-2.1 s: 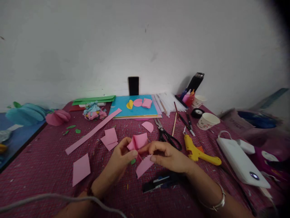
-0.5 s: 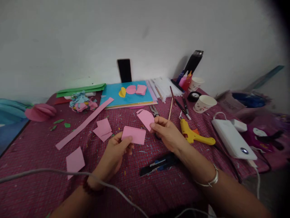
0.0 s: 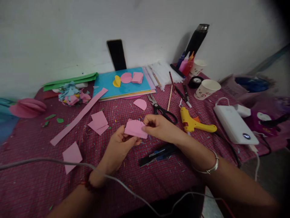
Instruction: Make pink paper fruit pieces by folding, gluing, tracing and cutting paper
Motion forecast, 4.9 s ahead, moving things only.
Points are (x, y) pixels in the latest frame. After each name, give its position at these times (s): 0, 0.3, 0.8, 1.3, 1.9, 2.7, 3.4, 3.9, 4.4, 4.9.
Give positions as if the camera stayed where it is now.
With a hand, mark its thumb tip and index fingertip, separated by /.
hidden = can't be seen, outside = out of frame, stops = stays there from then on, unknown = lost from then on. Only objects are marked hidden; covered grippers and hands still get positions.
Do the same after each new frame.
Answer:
folded pink paper: (135, 130) (135, 127) (134, 126) (134, 126) (134, 126) (132, 125) (133, 125) (133, 124) (134, 124) (131, 121)
left hand: (141, 135)/(138, 128) (139, 134)/(137, 129) (136, 133)/(135, 130) (133, 127)/(135, 129) (133, 128)/(135, 129) (137, 131)/(136, 128) (136, 131)/(134, 126) (135, 130)/(134, 127) (131, 128)/(130, 138) (133, 128)/(133, 136)
right hand: (142, 129)/(147, 129) (142, 130)/(147, 130) (143, 130)/(147, 130) (142, 131)/(146, 131) (142, 131)/(146, 131) (141, 131)/(145, 131) (137, 123)/(139, 127) (137, 130)/(139, 130) (138, 130)/(140, 130) (140, 117)/(140, 137)

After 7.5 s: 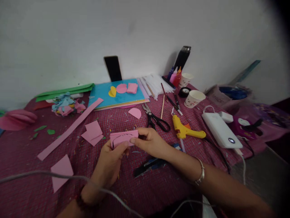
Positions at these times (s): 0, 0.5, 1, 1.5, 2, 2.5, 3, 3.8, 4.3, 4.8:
folded pink paper: (124, 137) (103, 134) (99, 137) (94, 141) (87, 188) (93, 208) (99, 193) (101, 190) (102, 190) (98, 192)
pink semicircle paper template: (123, 140) (101, 138) (98, 141) (94, 145) (89, 196) (98, 216) (102, 201) (104, 197) (104, 197) (99, 200)
black-handled scissors: (154, 118) (154, 118) (154, 118) (154, 118) outside outside outside outside outside outside
left hand: (130, 141)/(128, 140) (110, 139)/(104, 138) unknown

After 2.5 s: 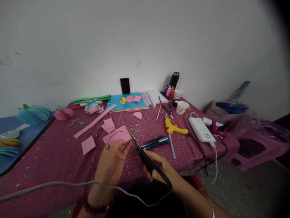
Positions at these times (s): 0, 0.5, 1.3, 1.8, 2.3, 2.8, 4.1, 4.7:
folded pink paper: (117, 135) (118, 136) (119, 136) (119, 136) (118, 135) (118, 136) (122, 139) (124, 138)
left hand: (125, 139)/(120, 141) (124, 139)/(120, 140) (126, 139)/(122, 141) (125, 139)/(122, 140) (124, 139)/(121, 141) (125, 141)/(122, 142) (130, 143)/(126, 144) (131, 144)/(127, 143)
right hand: (153, 176)/(140, 151) (149, 172)/(139, 150) (147, 172)/(138, 150) (146, 171)/(139, 152) (145, 171)/(139, 153) (146, 172)/(138, 153) (148, 172)/(138, 153) (147, 169)/(139, 152)

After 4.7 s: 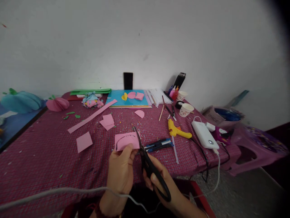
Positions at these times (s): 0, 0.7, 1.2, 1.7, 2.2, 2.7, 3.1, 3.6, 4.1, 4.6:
folded pink paper: (127, 139) (127, 139) (127, 138) (128, 136) (129, 137) (131, 139) (132, 141) (133, 142) (133, 147) (142, 158)
pink semicircle paper template: (127, 142) (127, 142) (126, 141) (127, 140) (129, 141) (131, 143) (132, 144) (133, 147) (133, 150) (142, 162)
black-handled scissors: (148, 163) (149, 165) (150, 163) (152, 163) (155, 164) (158, 166) (160, 167) (161, 169) (163, 172) (165, 174)
left hand: (136, 146)/(131, 145) (135, 146)/(129, 146) (134, 142)/(131, 142) (135, 141)/(133, 142) (136, 143)/(133, 145) (136, 146)/(133, 147) (137, 149)/(134, 149) (137, 152)/(135, 152) (138, 156)/(137, 154) (144, 168)/(146, 163)
right hand: (153, 177)/(142, 154) (153, 179)/(143, 157) (153, 177)/(144, 156) (155, 177)/(146, 155) (156, 177)/(149, 157) (159, 180)/(152, 159) (162, 182)/(153, 161) (163, 186)/(154, 163) (179, 188)/(157, 167) (172, 190)/(155, 165)

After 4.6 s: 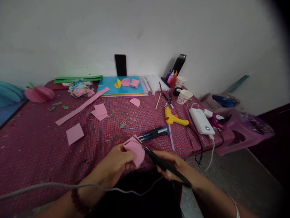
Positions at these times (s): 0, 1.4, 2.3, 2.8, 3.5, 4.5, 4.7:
folded pink paper: (135, 148) (137, 151) (137, 154) (135, 154) (123, 138) (122, 144) (123, 139)
pink semicircle paper template: (135, 152) (137, 154) (136, 157) (135, 157) (124, 142) (121, 148) (124, 142)
black-handled scissors: (160, 162) (165, 163) (169, 163) (170, 165) (134, 123) (137, 122) (137, 122)
left hand: (137, 158)/(140, 153) (138, 161)/(142, 158) (134, 161)/(139, 162) (130, 159)/(139, 158) (124, 144)/(128, 139) (122, 156)/(120, 126) (123, 148)/(119, 129)
right hand: (166, 178)/(150, 154) (167, 179)/(153, 156) (174, 181)/(158, 157) (177, 183)/(159, 157) (137, 133)/(131, 124) (122, 149)/(119, 147) (123, 144)/(124, 142)

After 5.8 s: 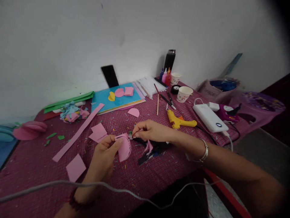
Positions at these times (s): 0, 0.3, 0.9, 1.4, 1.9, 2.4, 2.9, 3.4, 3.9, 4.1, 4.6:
folded pink paper: (124, 145) (121, 142) (95, 144) (111, 155) (129, 178) (131, 178) (134, 178) (134, 176) (130, 178) (129, 179) (128, 182)
pink semicircle paper template: (123, 148) (119, 145) (94, 147) (109, 160) (128, 183) (130, 183) (133, 183) (132, 181) (129, 184) (128, 185) (126, 188)
black-handled scissors: (141, 141) (141, 141) (157, 142) (162, 188) (161, 185) (162, 190) (162, 187) (166, 187) (165, 185) (166, 187) (170, 190)
left hand: (124, 139)/(121, 142) (121, 137)/(116, 141) (97, 137)/(90, 143) (111, 148)/(103, 153) (134, 167)/(122, 171) (135, 167)/(121, 174) (138, 167)/(125, 174) (138, 165)/(123, 171) (136, 166)/(124, 173) (135, 169)/(124, 173) (139, 174)/(129, 174)
right hand: (136, 135)/(135, 137) (148, 128)/(146, 127) (158, 155)/(145, 135) outside/(144, 189) (179, 213)/(158, 201) outside/(162, 209) outside/(150, 191) outside/(156, 197) outside/(157, 196) outside/(164, 204) outside/(159, 199)

